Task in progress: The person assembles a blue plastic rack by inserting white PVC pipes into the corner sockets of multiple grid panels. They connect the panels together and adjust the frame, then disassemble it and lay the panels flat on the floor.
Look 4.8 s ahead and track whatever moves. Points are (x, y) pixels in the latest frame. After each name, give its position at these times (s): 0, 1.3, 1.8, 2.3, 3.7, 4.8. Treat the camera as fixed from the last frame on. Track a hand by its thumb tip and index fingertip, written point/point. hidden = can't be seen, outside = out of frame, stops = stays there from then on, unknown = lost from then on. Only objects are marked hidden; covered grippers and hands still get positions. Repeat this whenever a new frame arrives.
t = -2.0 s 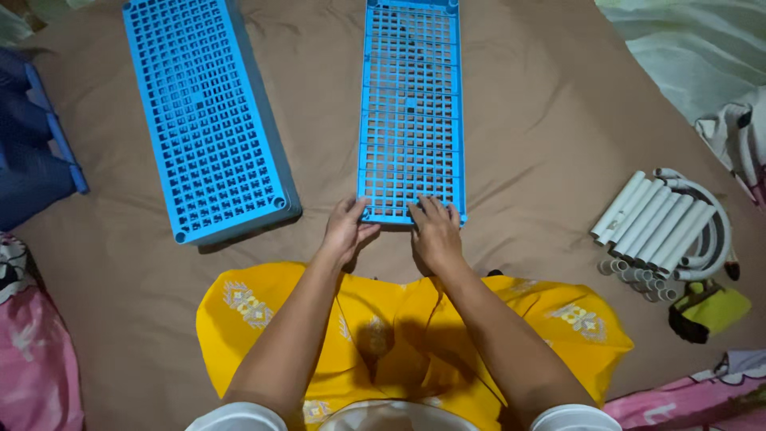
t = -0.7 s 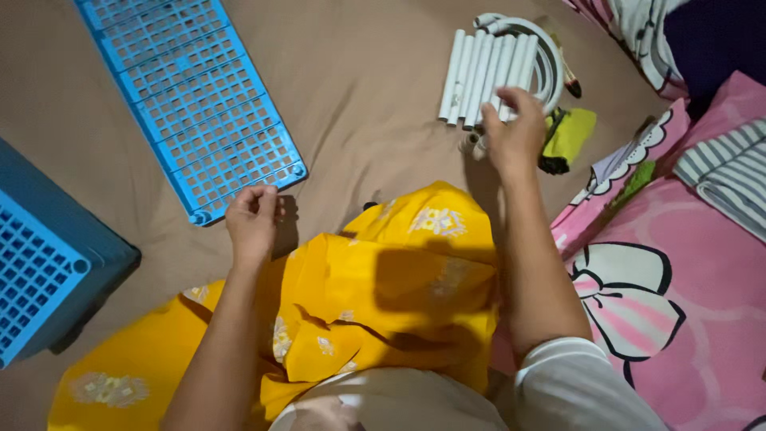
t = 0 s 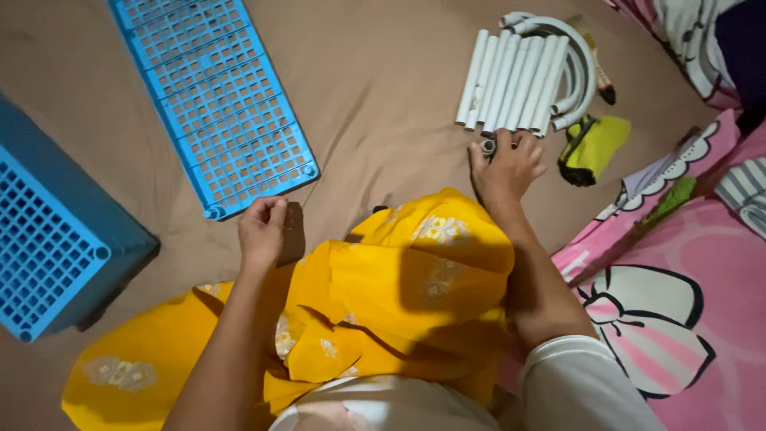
blue plastic grid panel: (209, 74) (209, 74) (209, 74) (209, 74) (209, 74) (277, 82)
bunch of short white pipe connectors: (494, 146) (514, 135) (445, 22) hidden (340, 137) (265, 124)
left hand: (282, 203)/(285, 205) (466, 156)/(480, 139) (309, 145)/(310, 132) (261, 153)/(255, 145) (290, 230)/(278, 201) (209, 187)/(228, 184)
right hand: (472, 149)/(495, 135) (468, 146)/(494, 128) (435, 15)/(468, 1) outside/(377, 3) (377, 136)/(385, 98) (332, 155)/(341, 148)

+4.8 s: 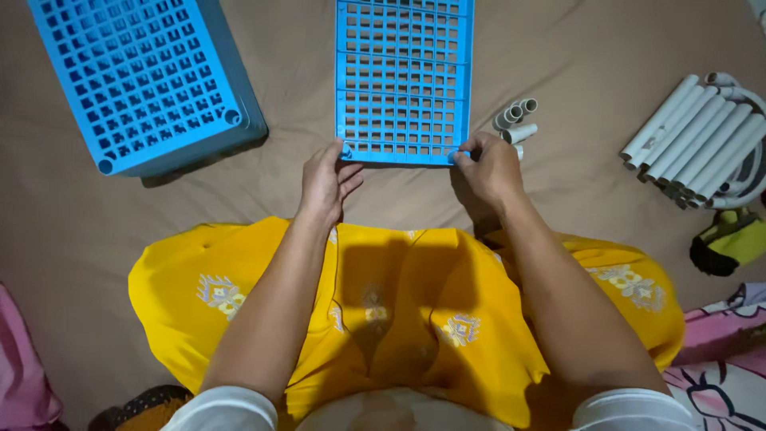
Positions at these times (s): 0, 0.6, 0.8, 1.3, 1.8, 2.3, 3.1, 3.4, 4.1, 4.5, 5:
blue plastic grid panel: (402, 69) (394, 64) (396, 39) (389, 35) (428, 34) (396, 30) (393, 41) (394, 64) (400, 62) (399, 57) (412, 33)
left hand: (337, 142)/(348, 145) (321, 133)/(337, 137) (331, 135)/(337, 140) (335, 138)/(350, 133) (429, 216)/(427, 170) (335, 166)/(325, 149) (337, 180)/(339, 162) (332, 180)/(336, 159) (340, 176)/(342, 161) (338, 173)/(340, 161) (356, 171)/(357, 155)
right hand: (457, 156)/(466, 153) (464, 145)/(465, 152) (446, 164)/(452, 158) (442, 168)/(443, 163) (453, 133)/(446, 123) (444, 144)/(440, 118) (453, 173)/(459, 174) (457, 173)/(457, 176) (462, 180)/(466, 180) (460, 177)/(460, 178) (481, 138)/(477, 136)

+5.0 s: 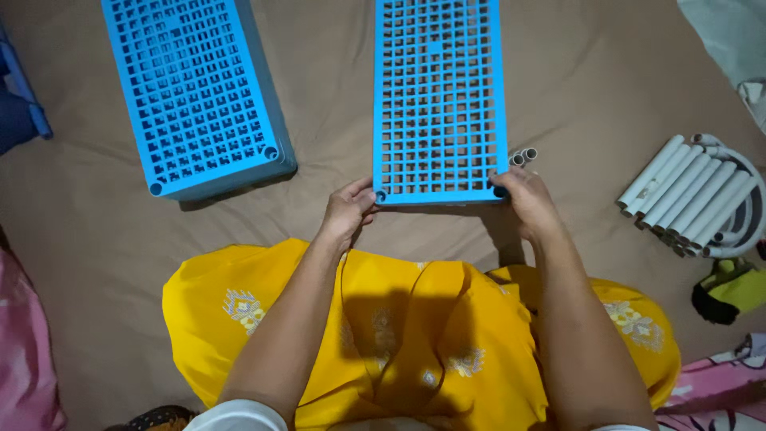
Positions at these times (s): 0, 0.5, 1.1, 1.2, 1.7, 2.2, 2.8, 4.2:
blue plastic grid panel: (437, 74) (425, 96) (384, 81) (384, 83) (377, 105) (383, 116) stops
single short white pipe connector: (518, 190) (518, 190) (518, 190) (518, 190) (506, 187) (452, 189) (430, 191) (466, 178)
left hand: (373, 195)/(375, 180) (420, 231)/(401, 171) (372, 180)/(368, 155) (374, 175)/(375, 163) (362, 182)/(365, 177) (424, 206)/(419, 179) (420, 197)/(418, 180) (409, 200)/(409, 186)
right hand: (496, 173)/(492, 171) (420, 202)/(433, 191) (516, 174)/(522, 159) (525, 178)/(537, 169) (505, 181)/(517, 186) (462, 169)/(442, 183) (451, 182)/(443, 180) (470, 172)/(477, 152)

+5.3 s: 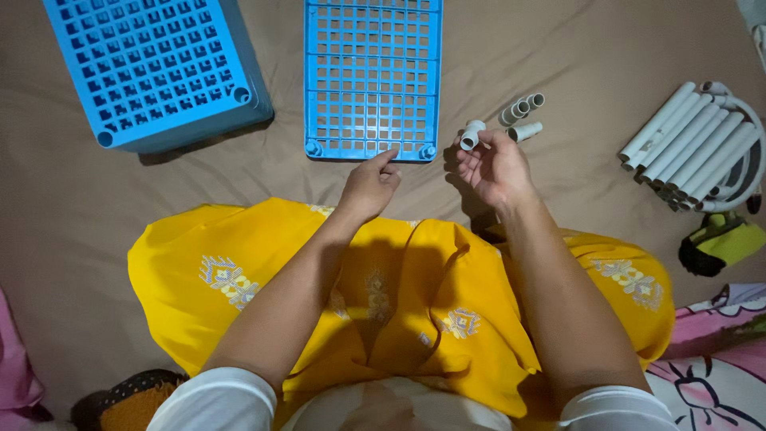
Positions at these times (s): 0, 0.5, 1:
blue plastic grid panel: (372, 68) (372, 69) (393, 72)
left hand: (398, 174)/(395, 150) (400, 176)/(396, 154) (407, 179)/(410, 158)

